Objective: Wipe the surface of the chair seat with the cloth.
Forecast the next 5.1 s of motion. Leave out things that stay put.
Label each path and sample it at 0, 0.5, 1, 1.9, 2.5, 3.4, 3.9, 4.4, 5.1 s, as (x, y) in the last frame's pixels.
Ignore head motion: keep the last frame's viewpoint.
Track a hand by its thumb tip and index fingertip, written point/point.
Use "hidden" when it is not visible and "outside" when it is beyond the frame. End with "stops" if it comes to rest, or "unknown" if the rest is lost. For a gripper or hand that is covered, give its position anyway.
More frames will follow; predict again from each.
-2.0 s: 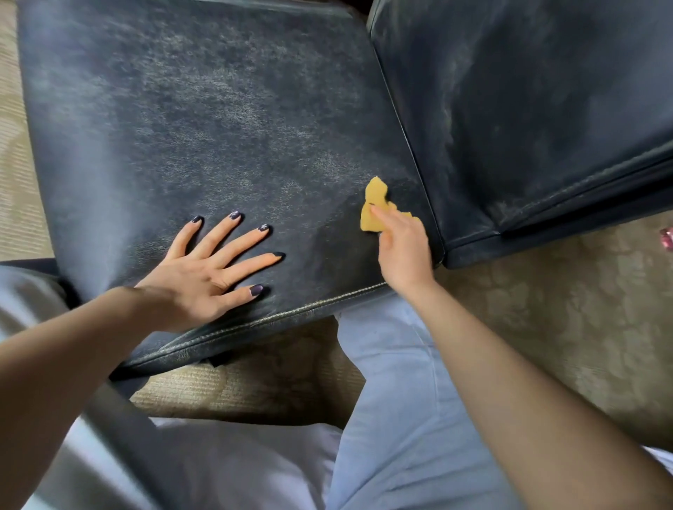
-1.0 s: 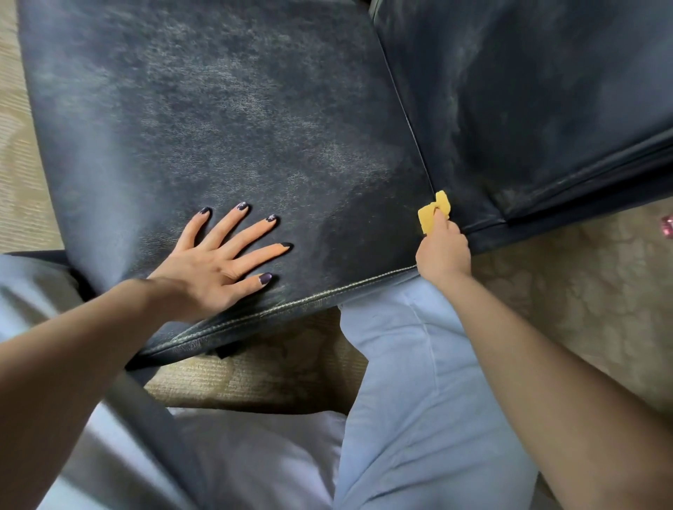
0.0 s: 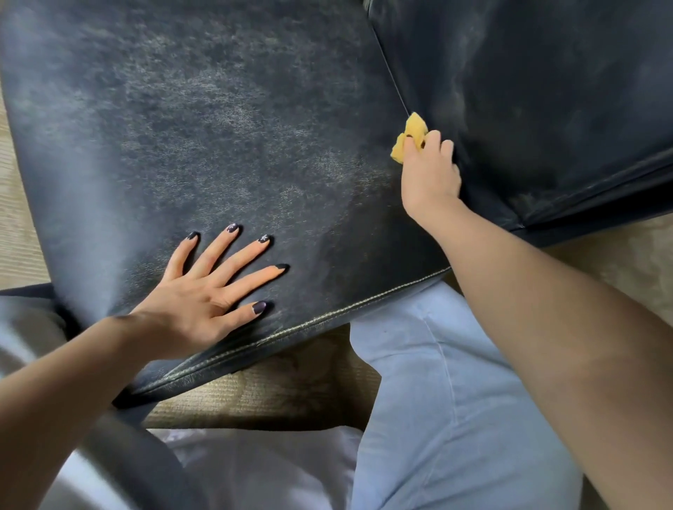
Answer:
yellow cleaning cloth: (412, 142) (437, 194) (401, 264) (424, 204) (412, 213) (363, 290) (369, 286) (380, 254) (381, 237)
left hand: (261, 297)/(278, 259) (259, 298)/(276, 260) (259, 292)/(274, 259) (290, 318)/(303, 261) (335, 307)/(335, 255) (275, 341)/(310, 271) (241, 395)/(310, 275) (236, 387)/(308, 272) (236, 381)/(309, 272)
right hand: (415, 166)/(416, 139) (446, 223)/(443, 199) (407, 301)/(400, 263) (437, 227)/(417, 197) (397, 241)/(400, 203) (354, 318)/(346, 276) (362, 314)/(350, 278) (376, 281)/(367, 257) (375, 262)/(362, 226)

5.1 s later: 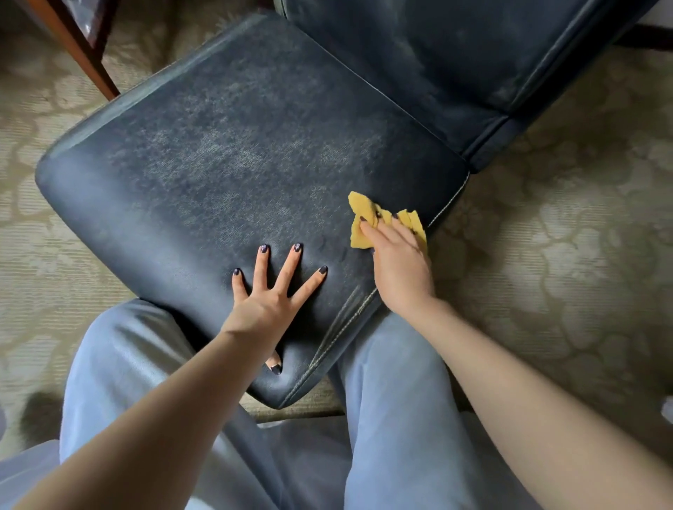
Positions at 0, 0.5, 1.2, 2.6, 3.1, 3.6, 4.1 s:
yellow cleaning cloth: (382, 223) (356, 238) (382, 151) (362, 144) (407, 134) (399, 185) (351, 233)
right hand: (380, 246)/(363, 217) (360, 257)/(341, 240) (395, 163)/(379, 145) (357, 158)/(347, 140) (401, 148)/(398, 127) (388, 209)/(384, 191) (349, 262)/(336, 238)

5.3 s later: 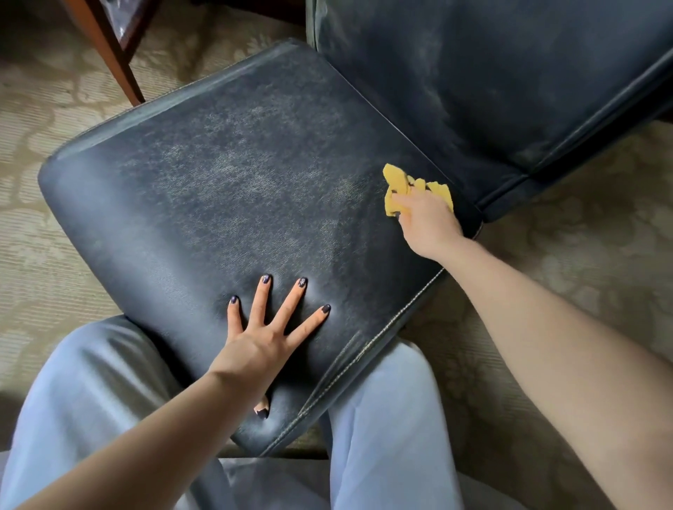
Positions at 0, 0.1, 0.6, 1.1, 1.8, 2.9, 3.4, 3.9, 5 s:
yellow cleaning cloth: (410, 192) (402, 213) (366, 273) (381, 192) (379, 207) (393, 178) (388, 242) (346, 331) (353, 315)
left hand: (261, 409)/(321, 298) (262, 408)/(321, 300) (261, 408)/(322, 300) (263, 409)/(322, 299) (262, 406)/(321, 300) (264, 407)/(322, 300) (263, 404)/(323, 299) (260, 407)/(318, 301) (268, 406)/(280, 294)
right hand: (404, 209)/(397, 213) (392, 228)/(383, 222) (361, 307)/(344, 289) (381, 207)/(374, 206) (366, 223)/(359, 221) (402, 191)/(388, 197) (375, 258)/(364, 233) (339, 373)/(317, 339) (347, 351)/(332, 323)

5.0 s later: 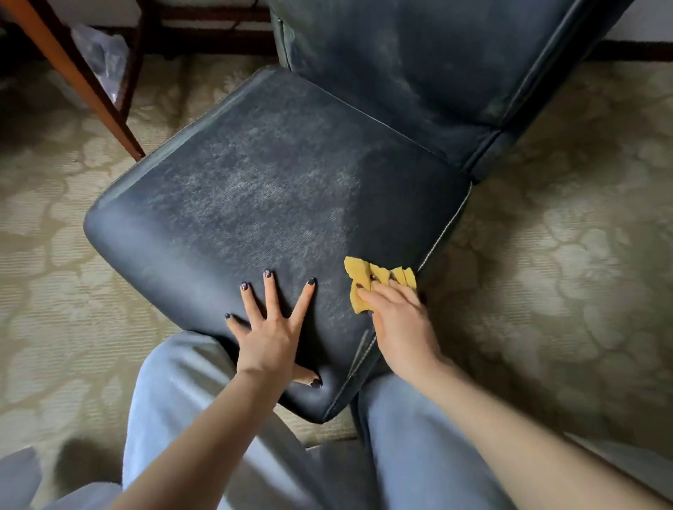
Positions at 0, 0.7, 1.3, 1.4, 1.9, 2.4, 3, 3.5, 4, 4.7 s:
yellow cleaning cloth: (375, 284) (364, 261) (377, 240) (372, 257) (355, 317) (341, 254) (347, 207) (359, 295) (368, 289) (421, 217)
left hand: (320, 377)/(308, 277) (320, 375)/(321, 277) (320, 373)/(320, 276) (321, 372)/(320, 277) (322, 370)/(320, 274) (323, 364)/(322, 270) (323, 363)/(321, 271) (321, 363)/(319, 273) (325, 368)/(318, 273) (325, 367)/(318, 272)
right hand: (377, 317)/(358, 295) (370, 281)/(356, 276) (372, 255)/(352, 236) (370, 279)/(349, 260) (353, 341)/(333, 335) (351, 272)/(335, 266) (352, 221)/(336, 208) (358, 323)/(340, 304) (380, 315)/(358, 298) (424, 233)/(419, 215)

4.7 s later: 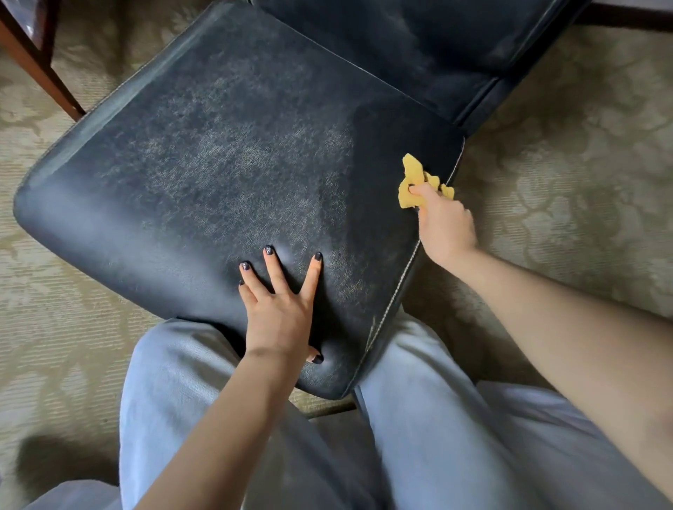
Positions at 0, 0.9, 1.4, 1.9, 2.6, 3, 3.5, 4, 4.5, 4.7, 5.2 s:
yellow cleaning cloth: (421, 185) (367, 303) (353, 291) (329, 192) (342, 198) (345, 274) (340, 233) (338, 165) (345, 230) (347, 269) (355, 275)
left hand: (324, 348)/(313, 248) (325, 349)/(312, 246) (324, 346)/(294, 244) (323, 345)/(295, 242) (322, 344)/(294, 243) (322, 345)/(295, 244) (320, 341)/(293, 243) (324, 341)/(296, 241) (315, 332)/(295, 243) (317, 338)/(294, 245) (321, 344)/(296, 245)
right hand: (424, 202)/(417, 183) (380, 340)/(356, 321) (369, 308)/(345, 304) (338, 199)/(319, 196) (349, 212)/(336, 208) (352, 302)/(337, 301) (349, 252)/(342, 262) (346, 173)/(340, 168) (352, 248)/(329, 235) (352, 297)/(331, 291) (370, 306)/(345, 290)

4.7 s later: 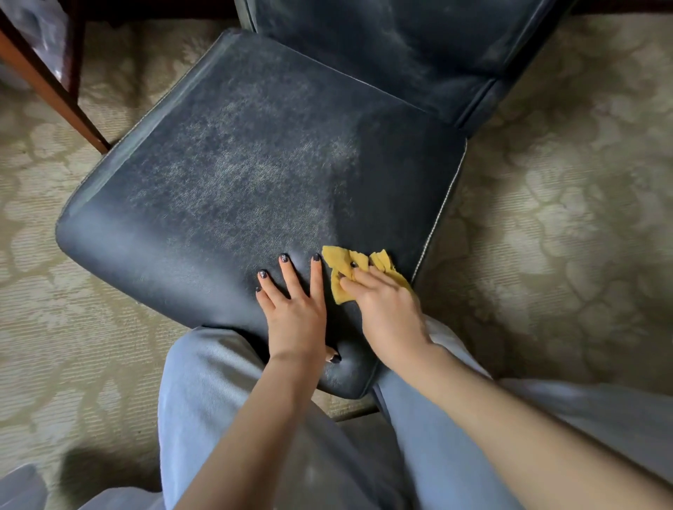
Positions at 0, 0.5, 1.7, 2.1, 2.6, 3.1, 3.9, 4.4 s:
yellow cleaning cloth: (360, 271) (368, 277) (414, 266) (411, 281) (436, 217) (445, 197) (413, 279) (442, 206)
left hand: (335, 340)/(308, 252) (340, 345)/(310, 252) (342, 349)/(313, 253) (341, 339)/(316, 250) (392, 270)/(379, 231) (368, 274)/(366, 242) (382, 274)/(372, 232) (375, 274)/(368, 240)
right hand: (366, 298)/(346, 293) (384, 306)/(359, 293) (422, 295)/(406, 262) (413, 314)/(411, 279) (441, 238)/(435, 211) (448, 221)/(444, 197) (421, 307)/(413, 279) (452, 224)/(443, 205)

